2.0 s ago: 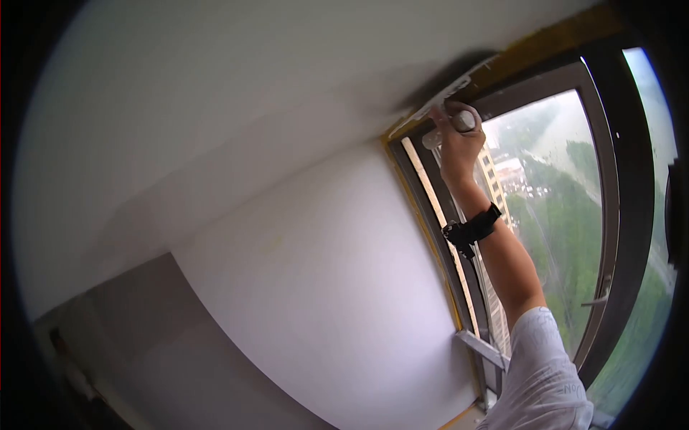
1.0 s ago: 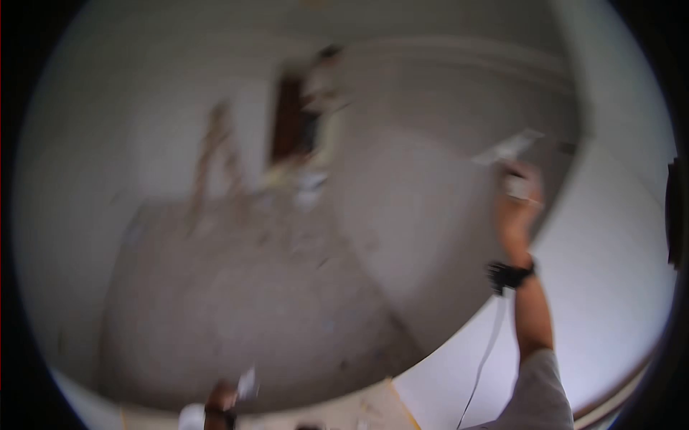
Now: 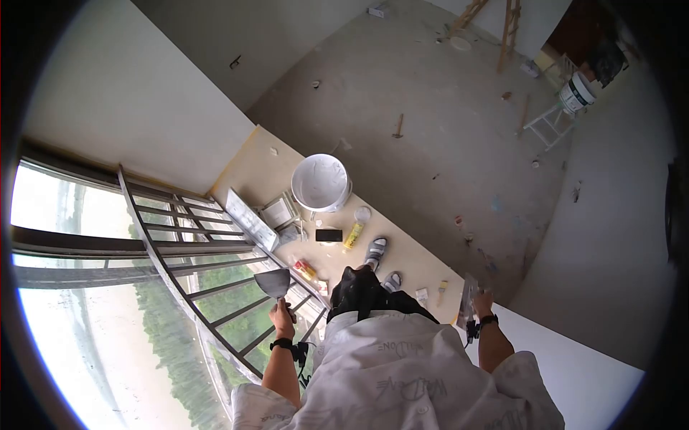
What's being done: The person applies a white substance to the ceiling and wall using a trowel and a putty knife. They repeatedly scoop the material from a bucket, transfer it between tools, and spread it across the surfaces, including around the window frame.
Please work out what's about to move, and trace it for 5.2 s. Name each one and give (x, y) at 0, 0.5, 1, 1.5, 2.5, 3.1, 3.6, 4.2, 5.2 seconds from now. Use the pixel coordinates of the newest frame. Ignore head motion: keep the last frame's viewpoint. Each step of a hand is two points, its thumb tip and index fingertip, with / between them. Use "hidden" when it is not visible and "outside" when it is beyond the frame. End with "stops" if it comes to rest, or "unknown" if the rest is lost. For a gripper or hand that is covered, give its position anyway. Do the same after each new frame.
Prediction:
rectangular plastering trowel: (468, 301) (459, 229) (325, 160) (434, 153) (324, 155) (337, 179) (315, 191) (273, 114) (380, 191)
wide putty knife: (273, 285) (268, 257) (292, 295) (300, 294) (276, 246) (298, 260) (292, 260) (273, 159) (285, 133)
left hand: (281, 299)/(288, 306) (274, 267)/(283, 273) (300, 302)/(312, 306) (309, 300)/(320, 301) (279, 255)/(291, 262) (295, 262)/(309, 263) (289, 270)/(305, 269) (258, 167)/(263, 182) (265, 123)/(265, 139)
right hand: (477, 291)/(479, 292) (460, 214)/(461, 211) (319, 151)/(320, 150) (430, 140)/(431, 142) (321, 147)/(322, 143) (328, 174)/(332, 173) (308, 186)/(316, 184) (293, 112)/(283, 107) (379, 186)/(389, 177)

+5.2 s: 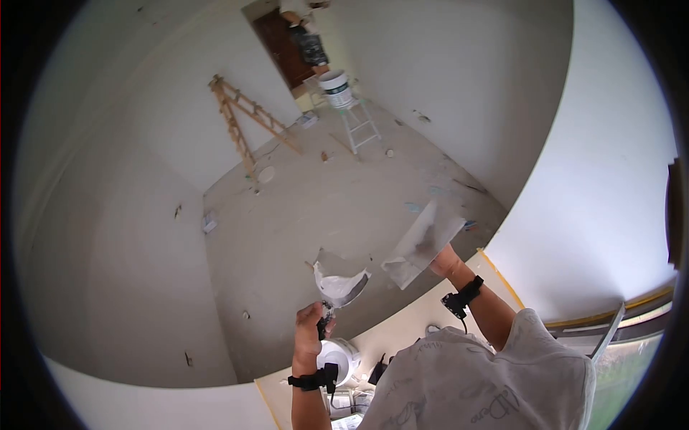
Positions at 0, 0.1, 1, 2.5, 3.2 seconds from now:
rectangular plastering trowel: (424, 244) (442, 238) (506, 245) hidden hidden
wide putty knife: (339, 289) (342, 292) (357, 312) (540, 235) (537, 9)
left hand: (316, 301)/(329, 314) (316, 298)/(328, 314) (314, 276)/(297, 291) (490, 224)/(518, 216) outside
right hand: (420, 243)/(416, 232) (429, 243)/(425, 230) (485, 293)/(510, 274) unknown

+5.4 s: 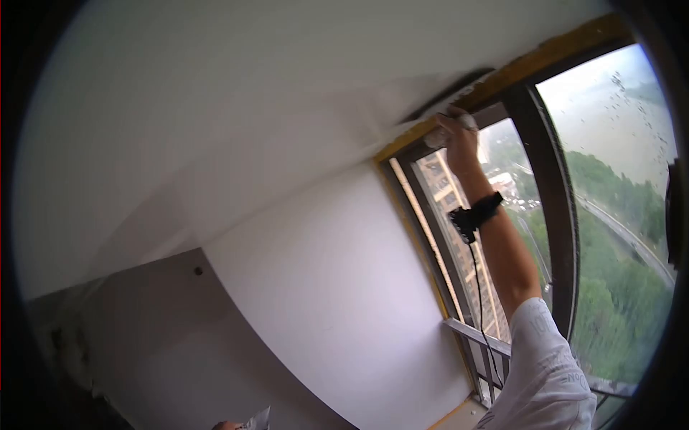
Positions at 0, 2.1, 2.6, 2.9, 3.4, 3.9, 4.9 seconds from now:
rectangular plastering trowel: (447, 101) hidden hidden hidden (198, 178) (211, 247) (364, 429)
wide putty knife: (256, 421) hidden hidden hidden (320, 414) (325, 416) (348, 425)

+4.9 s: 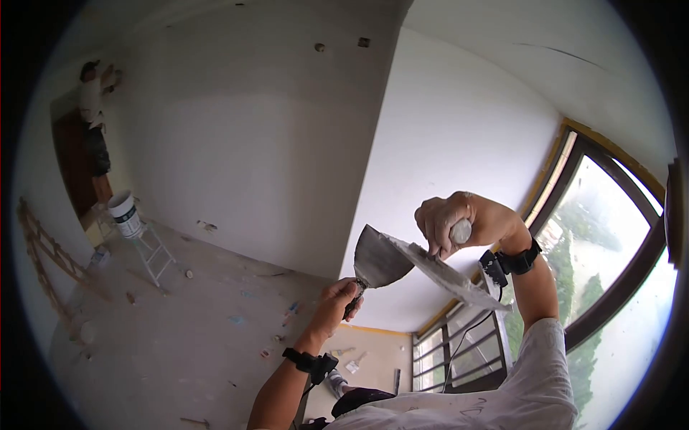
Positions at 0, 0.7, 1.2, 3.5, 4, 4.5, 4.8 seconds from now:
rectangular plastering trowel: (447, 274) (445, 287) (483, 253) hidden hidden (299, 33) (361, 234)
wide putty knife: (377, 261) (423, 306) (445, 307) hidden hidden (261, 416) (243, 307)
left hand: (355, 282)/(362, 293) (401, 323)/(404, 333) (424, 319)/(422, 328) unknown
right hand: (443, 262)/(449, 252) (455, 281)/(452, 270) (491, 253)/(488, 251) unknown

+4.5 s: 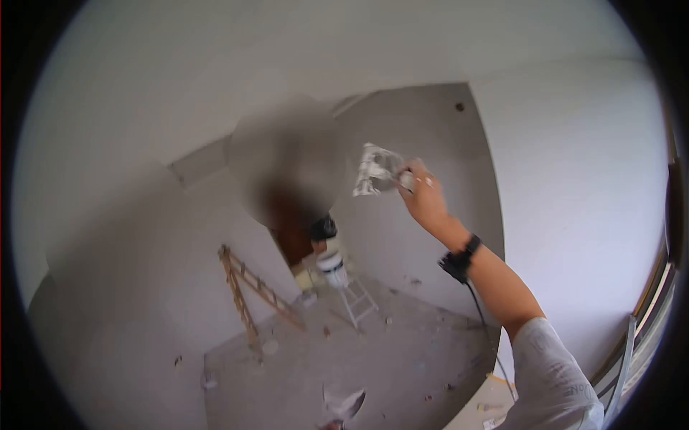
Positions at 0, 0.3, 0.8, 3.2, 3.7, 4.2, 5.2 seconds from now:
rectangular plastering trowel: (379, 171) (462, 304) (449, 401) (241, 140) (235, 69) hidden (249, 123)
wide putty knife: (343, 405) (365, 339) (450, 382) hidden hidden (325, 284) (313, 275)
left hand: (335, 426)/(342, 429) (346, 371)/(356, 374) (417, 385)/(430, 376) (306, 328)/(309, 324) unknown
right hand: (401, 181)/(403, 172) (459, 313)/(459, 308) (454, 392)/(444, 395) (264, 155)/(251, 147) unknown

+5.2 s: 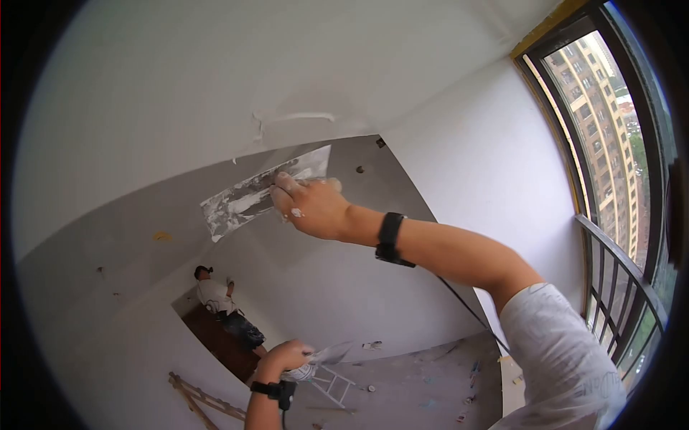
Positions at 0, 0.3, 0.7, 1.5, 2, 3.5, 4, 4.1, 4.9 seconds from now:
rectangular plastering trowel: (264, 193) (212, 138) (200, 161) (389, 144) (455, 243) (596, 174) (596, 129) (594, 87) hidden
wide putty knife: (329, 354) (387, 347) (422, 331) (421, 319) (444, 285) (542, 169) (589, 190) (582, 172) (487, 127)
left hand: (309, 360)/(315, 355) (359, 353)/(369, 347) (394, 331)/(404, 323) (394, 324)/(402, 318) (431, 304)/(439, 309) (535, 190)/(542, 195) (569, 189)/(573, 181) (565, 184)/(567, 176) (478, 144)/(473, 135)
right hand: (292, 207)/(281, 187) (323, 126)/(297, 98) (277, 147)/(262, 114) (389, 151)/(387, 145) (453, 245)/(451, 237) (601, 192)/(597, 200) (590, 160)/(598, 135) (595, 124)/(599, 101) unknown

